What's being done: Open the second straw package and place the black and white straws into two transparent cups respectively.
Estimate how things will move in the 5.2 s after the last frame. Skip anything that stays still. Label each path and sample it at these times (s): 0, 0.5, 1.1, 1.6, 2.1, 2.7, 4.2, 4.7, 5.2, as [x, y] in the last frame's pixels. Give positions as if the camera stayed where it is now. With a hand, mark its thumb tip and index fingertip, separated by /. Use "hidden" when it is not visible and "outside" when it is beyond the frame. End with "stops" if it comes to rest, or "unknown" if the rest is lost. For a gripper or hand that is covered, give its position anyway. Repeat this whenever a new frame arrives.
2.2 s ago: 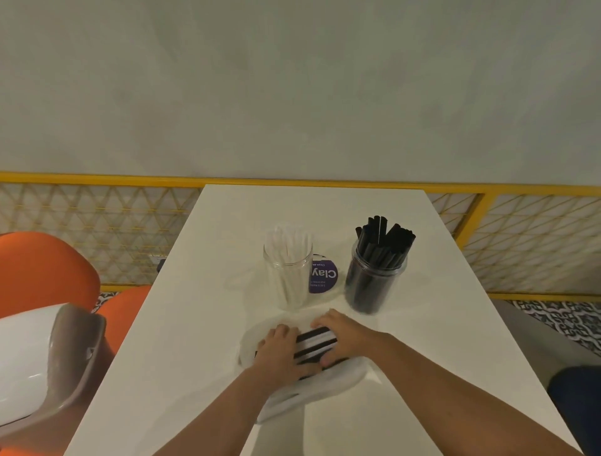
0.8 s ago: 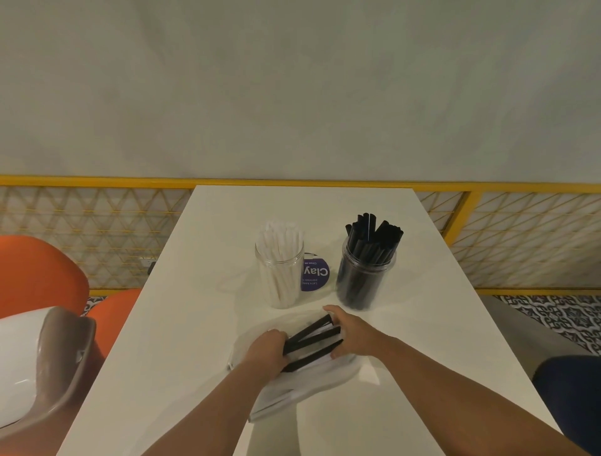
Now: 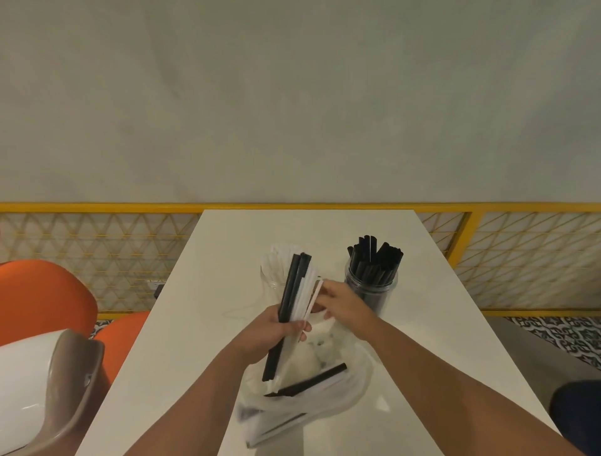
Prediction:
bunch of black and white straws: [290, 315] [293, 300] [258, 287] [250, 294] [237, 283] [239, 281] [245, 276] [240, 274] [267, 270]
bunch of white straws: hidden [304, 290] [298, 263] [303, 251] [304, 224] hidden hidden hidden hidden
single white straw: hidden hidden hidden hidden [312, 304] [312, 304] [302, 236] hidden hidden
left hand: [308, 324]/[310, 314] [308, 290]/[317, 291] [275, 275]/[275, 279] [267, 282]/[267, 287] [254, 269]/[255, 273] [256, 269]/[256, 274] [262, 263]/[263, 268] [259, 260]/[260, 266] [278, 268]/[284, 264]
right hand: [315, 299]/[306, 297] [305, 261]/[305, 272] [300, 231]/[294, 235] [298, 209]/[297, 218] [301, 187]/[301, 192] [294, 223]/[287, 227] [297, 244]/[295, 247] [268, 262]/[264, 242] [249, 241]/[266, 234]

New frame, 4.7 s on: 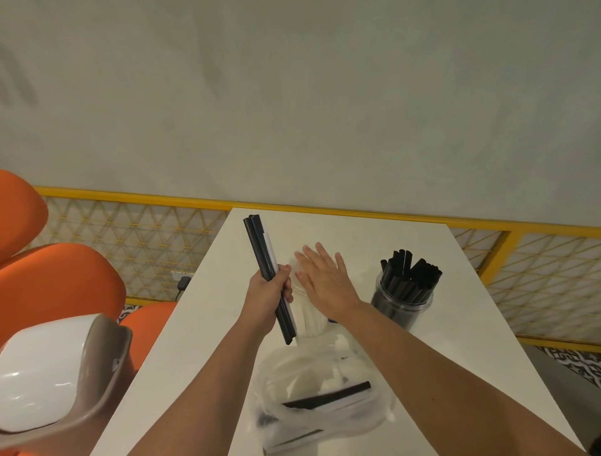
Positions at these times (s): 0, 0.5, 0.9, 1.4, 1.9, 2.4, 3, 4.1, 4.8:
bunch of black and white straws: [270, 278] [298, 277] [318, 279] [339, 282] [336, 282] [337, 278] [340, 279] [340, 285] [340, 268]
bunch of black straws: hidden hidden hidden [361, 274] [433, 225] [408, 250] hidden hidden hidden
single black straw: hidden hidden hidden hidden [338, 264] [338, 262] [344, 266] [419, 236] hidden
left hand: [290, 266]/[290, 272] [308, 276]/[316, 272] [339, 282]/[333, 275] [353, 257]/[361, 275] [348, 259]/[349, 281] [349, 256]/[351, 277] [363, 266]/[355, 283] [358, 273]/[356, 289] [364, 280]/[340, 249]
right hand: [299, 268]/[295, 247] [283, 247]/[300, 240] [321, 240]/[325, 242] [363, 240]/[359, 239] [441, 204]/[440, 197] [403, 247]/[409, 240] [397, 239]/[390, 238] [424, 207]/[423, 187] [335, 241]/[342, 228]

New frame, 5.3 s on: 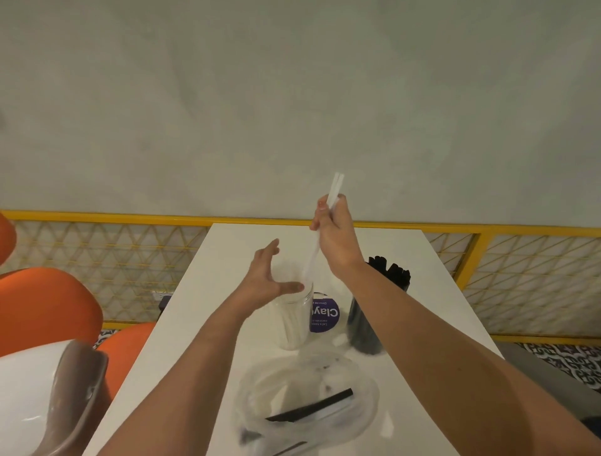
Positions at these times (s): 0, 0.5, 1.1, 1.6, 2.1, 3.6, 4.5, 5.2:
bunch of black and white straws: [322, 230] [304, 265] hidden hidden hidden hidden hidden hidden
bunch of black and white straws: [308, 411] [308, 411] [308, 411] [308, 411] [315, 411] [298, 382] [312, 392] [303, 381]
left hand: [305, 284]/[278, 239] [303, 298]/[274, 261] [291, 282]/[275, 248] [298, 334]/[301, 327] [314, 440]/[300, 368] [290, 382]/[289, 381] [303, 413]/[296, 395] [289, 399]/[290, 392]
right hand: [323, 199]/[318, 203] [298, 253]/[295, 254] [293, 277]/[292, 252] [311, 311]/[308, 309] [328, 434]/[316, 358] [347, 388]/[326, 369] [344, 400]/[333, 355] [346, 380]/[337, 363]

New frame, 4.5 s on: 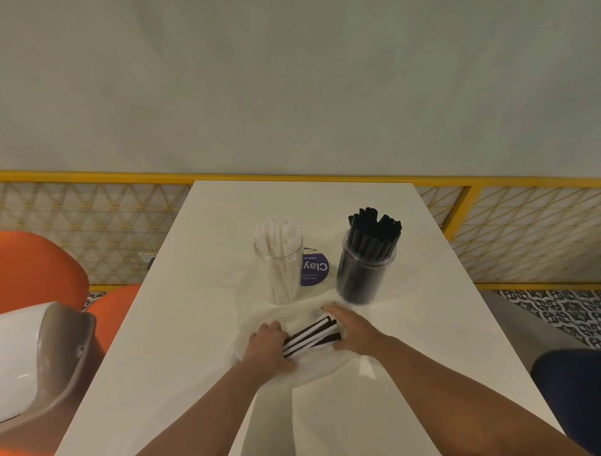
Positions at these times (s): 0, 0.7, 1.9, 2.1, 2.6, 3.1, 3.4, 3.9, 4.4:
clear plastic straw wrapper: [300, 355] [299, 350] [303, 345] [308, 346] [303, 354] [309, 346] stops
bunch of black and white straws: [302, 340] [293, 332] [290, 307] [289, 302] [271, 287] [275, 272] [275, 270] [235, 257] [231, 254]
bunch of white straws: hidden hidden hidden hidden hidden hidden [291, 262] [308, 219] [298, 204]
left hand: [295, 360]/[288, 344] [280, 348]/[282, 342] [297, 332]/[293, 319] [294, 327]/[292, 307] [292, 291]/[292, 289] [300, 264]/[304, 267] [293, 257]/[303, 262] [255, 245]/[258, 248] [253, 242]/[256, 246]
right hand: [334, 346]/[323, 306] [336, 328]/[327, 313] [322, 312]/[317, 317] [311, 303]/[308, 298] [318, 340]/[326, 345] [293, 231]/[289, 239] [279, 233]/[285, 246] [311, 187]/[306, 192] [293, 195]/[290, 199]

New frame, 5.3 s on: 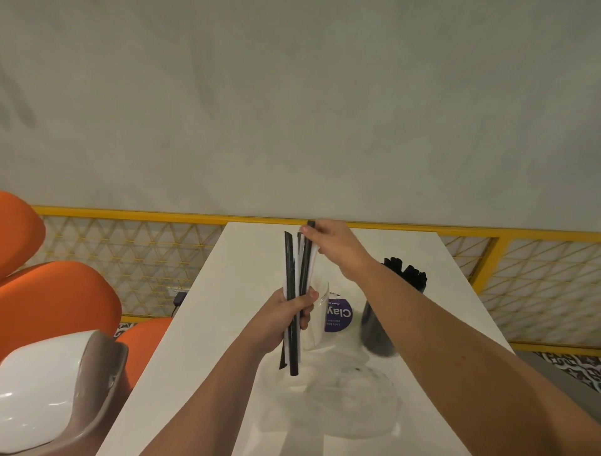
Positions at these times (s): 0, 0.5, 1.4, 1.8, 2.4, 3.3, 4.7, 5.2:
bunch of black and white straws: [294, 299] [297, 302] [331, 283] [322, 295] [325, 292] [329, 291] [267, 289] [266, 290]
bunch of black straws: [306, 259] [356, 250] [367, 251] [416, 239] [410, 261] hidden hidden hidden
bunch of white straws: hidden hidden hidden hidden hidden [342, 263] [340, 236] [317, 274]
single black straw: hidden hidden hidden hidden hidden [329, 286] [268, 289] [268, 290]
left hand: [318, 295]/[314, 301] [318, 291]/[305, 303] [350, 282]/[342, 289] [337, 285]/[331, 292] [344, 279]/[339, 289] [341, 266]/[351, 289] [276, 272]/[282, 276] [276, 271]/[281, 278]
right hand: [302, 226]/[299, 235] [331, 181]/[327, 187] [362, 203]/[360, 206] [432, 189]/[428, 191] [405, 236]/[407, 228] [333, 249]/[329, 257] [347, 214]/[341, 210] [311, 271]/[315, 259]

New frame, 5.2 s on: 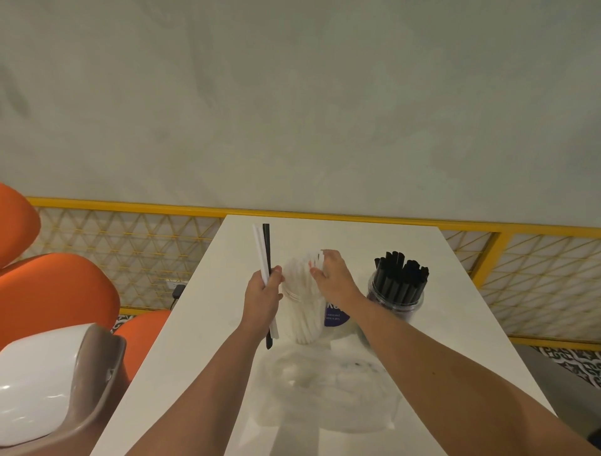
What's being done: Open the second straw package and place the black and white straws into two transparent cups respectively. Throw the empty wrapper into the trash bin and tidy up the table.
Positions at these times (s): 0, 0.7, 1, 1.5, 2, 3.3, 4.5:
clear plastic straw wrapper: [325, 390] [325, 390] [325, 390] [325, 390] [325, 390] [325, 390] [290, 380]
bunch of black and white straws: [266, 284] [299, 276] [334, 279] [334, 281] [336, 278] hidden hidden
single black straw: [268, 284] [302, 274] [365, 232] [403, 244] hidden hidden hidden
left hand: [276, 265]/[281, 272] [315, 258]/[319, 275] [352, 270]/[352, 288] [348, 271]/[353, 290] [352, 272]/[356, 294] [306, 277]/[295, 255] [273, 367]/[276, 347]
right hand: [312, 265]/[315, 253] [304, 223]/[292, 217] [385, 191]/[387, 167] [406, 219]/[404, 204] [363, 241]/[362, 234] [311, 271]/[307, 255] [297, 343]/[287, 333]

